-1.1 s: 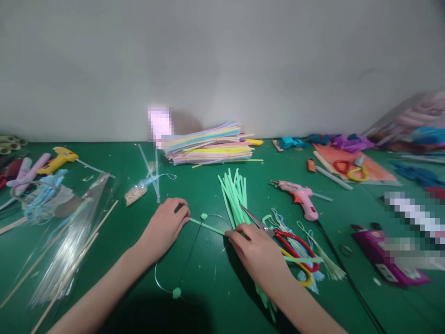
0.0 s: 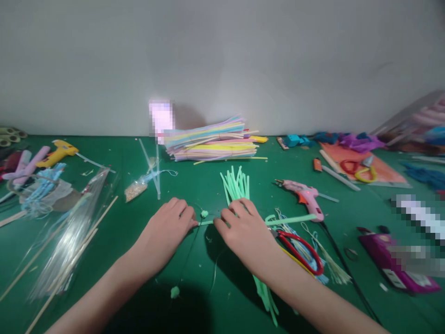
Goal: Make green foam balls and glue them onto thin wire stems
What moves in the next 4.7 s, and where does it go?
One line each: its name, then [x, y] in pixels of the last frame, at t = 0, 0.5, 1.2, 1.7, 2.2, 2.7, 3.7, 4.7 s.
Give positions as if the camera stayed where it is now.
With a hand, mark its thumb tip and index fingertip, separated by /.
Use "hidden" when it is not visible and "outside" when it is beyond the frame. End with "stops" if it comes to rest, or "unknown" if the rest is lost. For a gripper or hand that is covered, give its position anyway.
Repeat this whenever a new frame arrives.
green pipe cleaner: [267, 224] [245, 184] [238, 209] [228, 194] [188, 197] [187, 200] [188, 208] [196, 202]
left hand: [195, 220]/[192, 226] [204, 216]/[205, 222] [198, 213]/[202, 219] [198, 216]/[201, 219] [201, 216]/[208, 216] [200, 211]/[201, 210] [203, 216]/[204, 213] [200, 210]/[207, 206]
right hand: [224, 223]/[221, 225] [215, 212]/[213, 212] [236, 222]/[230, 219] [223, 201]/[220, 203] [219, 223]/[205, 203] [212, 222]/[204, 210] [217, 220]/[205, 206] [216, 213]/[208, 210]

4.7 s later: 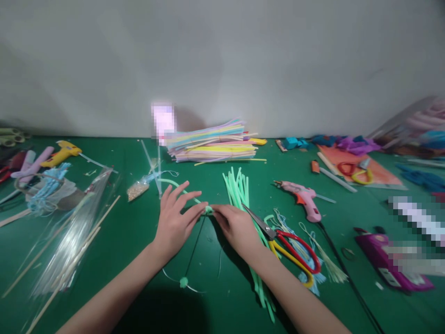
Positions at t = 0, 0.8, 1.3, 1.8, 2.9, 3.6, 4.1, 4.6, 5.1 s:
green pipe cleaner: [196, 201] [185, 191] [202, 216] [169, 196] [171, 195] [190, 195] [188, 186] [173, 194] [175, 192]
wire loop frame with green knots: [197, 243] [197, 243] [195, 241] [196, 240] [196, 241] [194, 239] [189, 236] stops
left hand: [200, 209]/[207, 205] [204, 211]/[207, 210] [198, 214]/[207, 210] [203, 211]/[204, 212] [202, 209]/[205, 207] [199, 213]/[200, 211] [197, 210]/[199, 212] [197, 214]/[194, 209] [193, 211]/[197, 201]
right hand: [216, 213]/[208, 210] [215, 211]/[214, 215] [226, 214]/[224, 216] [220, 213]/[212, 206] [209, 213]/[209, 213] [210, 215]/[208, 214] [210, 214]/[208, 212] [204, 205]/[203, 208] [197, 208]/[196, 211]

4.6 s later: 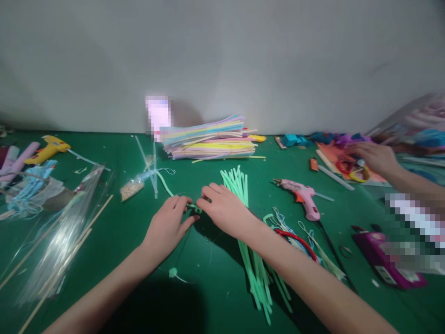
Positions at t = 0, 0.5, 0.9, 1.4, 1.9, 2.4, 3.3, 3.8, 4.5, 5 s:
green pipe cleaner: [170, 193] [171, 191] [173, 187] [172, 193] [176, 193] [180, 193] [179, 188] [180, 189] [181, 184] [181, 182]
left hand: [194, 214]/[192, 208] [190, 211]/[194, 200] [191, 206]/[194, 192] [196, 208]/[200, 203] [194, 207]/[198, 209] [192, 212]/[198, 210] [194, 206]/[195, 210] [197, 209]/[195, 204] [200, 203]/[200, 198] [193, 198]/[196, 198]
right hand: [202, 205]/[201, 207] [195, 207]/[194, 211] [202, 209]/[197, 187] [203, 206]/[200, 201] [204, 209]/[203, 210] [207, 207]/[204, 209] [206, 203]/[202, 208] [203, 202]/[197, 197] [204, 203]/[196, 202] [204, 204]/[197, 199]

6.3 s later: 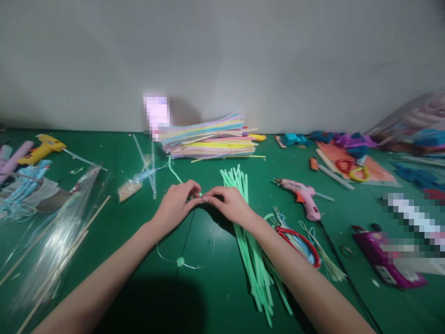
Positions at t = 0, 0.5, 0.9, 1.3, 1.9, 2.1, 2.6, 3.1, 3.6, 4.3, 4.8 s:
green pipe cleaner: [179, 180] [168, 185] [166, 189] [163, 189] [163, 190] [164, 191] [164, 185] [166, 186] [176, 176] [184, 136] [234, 71]
wire loop frame with green knots: [190, 226] [188, 228] [187, 227] [186, 228] [191, 234] [193, 236] [193, 235] [190, 239] [190, 237] [199, 198] [146, 183]
left hand: [202, 196]/[201, 195] [201, 202]/[196, 201] [200, 203]/[197, 205] [193, 205]/[195, 205] [190, 208]/[193, 211] [189, 211]/[193, 215] [197, 212]/[193, 212] [198, 206]/[197, 208] [195, 199]/[196, 192] [210, 177]/[213, 186] [211, 171]/[205, 185]
right hand: [203, 198]/[200, 200] [203, 198]/[204, 203] [204, 198]/[205, 203] [204, 201]/[205, 205] [202, 209]/[205, 212] [208, 210]/[206, 215] [203, 213]/[205, 212] [203, 208]/[205, 210] [208, 204]/[209, 207] [227, 189]/[222, 190] [239, 181]/[225, 182]

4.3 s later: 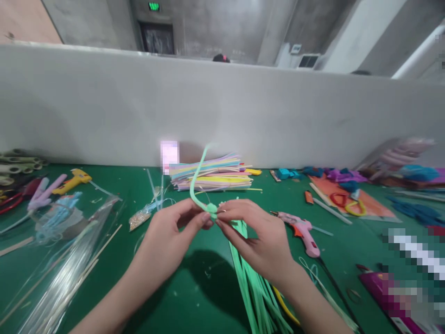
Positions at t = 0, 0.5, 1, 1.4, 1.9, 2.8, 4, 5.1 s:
green pipe cleaner: [193, 183] [223, 152] [226, 162] [213, 165] [254, 145] [207, 148] [239, 199] [229, 208]
wire loop frame with green knots: [202, 228] [169, 216] [173, 234] [173, 232] [180, 241] [183, 213] [164, 237] [165, 233]
left hand: [210, 212]/[212, 219] [210, 209]/[206, 219] [210, 233]/[210, 244] [218, 237]/[216, 249] [220, 257]/[222, 265] [215, 224]/[214, 226] [224, 229]/[224, 242] [218, 220]/[219, 225]
right hand: [222, 222]/[218, 223] [228, 217]/[218, 218] [230, 228]/[225, 235] [229, 241]/[225, 242] [232, 252]/[232, 253] [249, 210]/[250, 211] [233, 211]/[238, 220] [230, 211]/[228, 203]

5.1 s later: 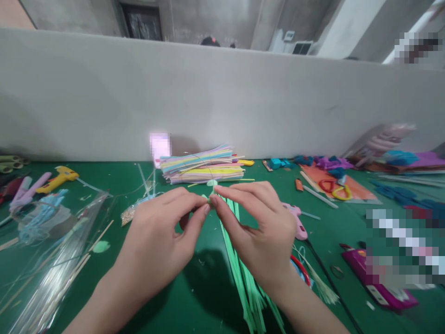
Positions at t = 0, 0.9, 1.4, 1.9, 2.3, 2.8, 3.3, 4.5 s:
green pipe cleaner: [216, 195] [217, 224] [245, 175] [238, 163] [257, 143] [237, 155] [202, 174] [173, 160]
wire loop frame with green knots: [149, 223] [156, 218] [167, 211] [173, 232] [179, 209] [189, 212] [184, 230] [183, 224]
large scissors with red and yellow handles: [291, 269] [291, 269] [291, 269] [291, 269] [291, 269] [291, 269] [277, 265] [282, 274]
left hand: [204, 207]/[207, 213] [210, 212]/[216, 222] [211, 200]/[210, 206] unknown
right hand: [216, 197]/[214, 190] [215, 206]/[217, 205] [229, 194]/[224, 187] [225, 203]/[226, 219] [211, 193]/[218, 205] [219, 209]/[228, 214] [271, 243]/[266, 237] [277, 274]/[243, 281]

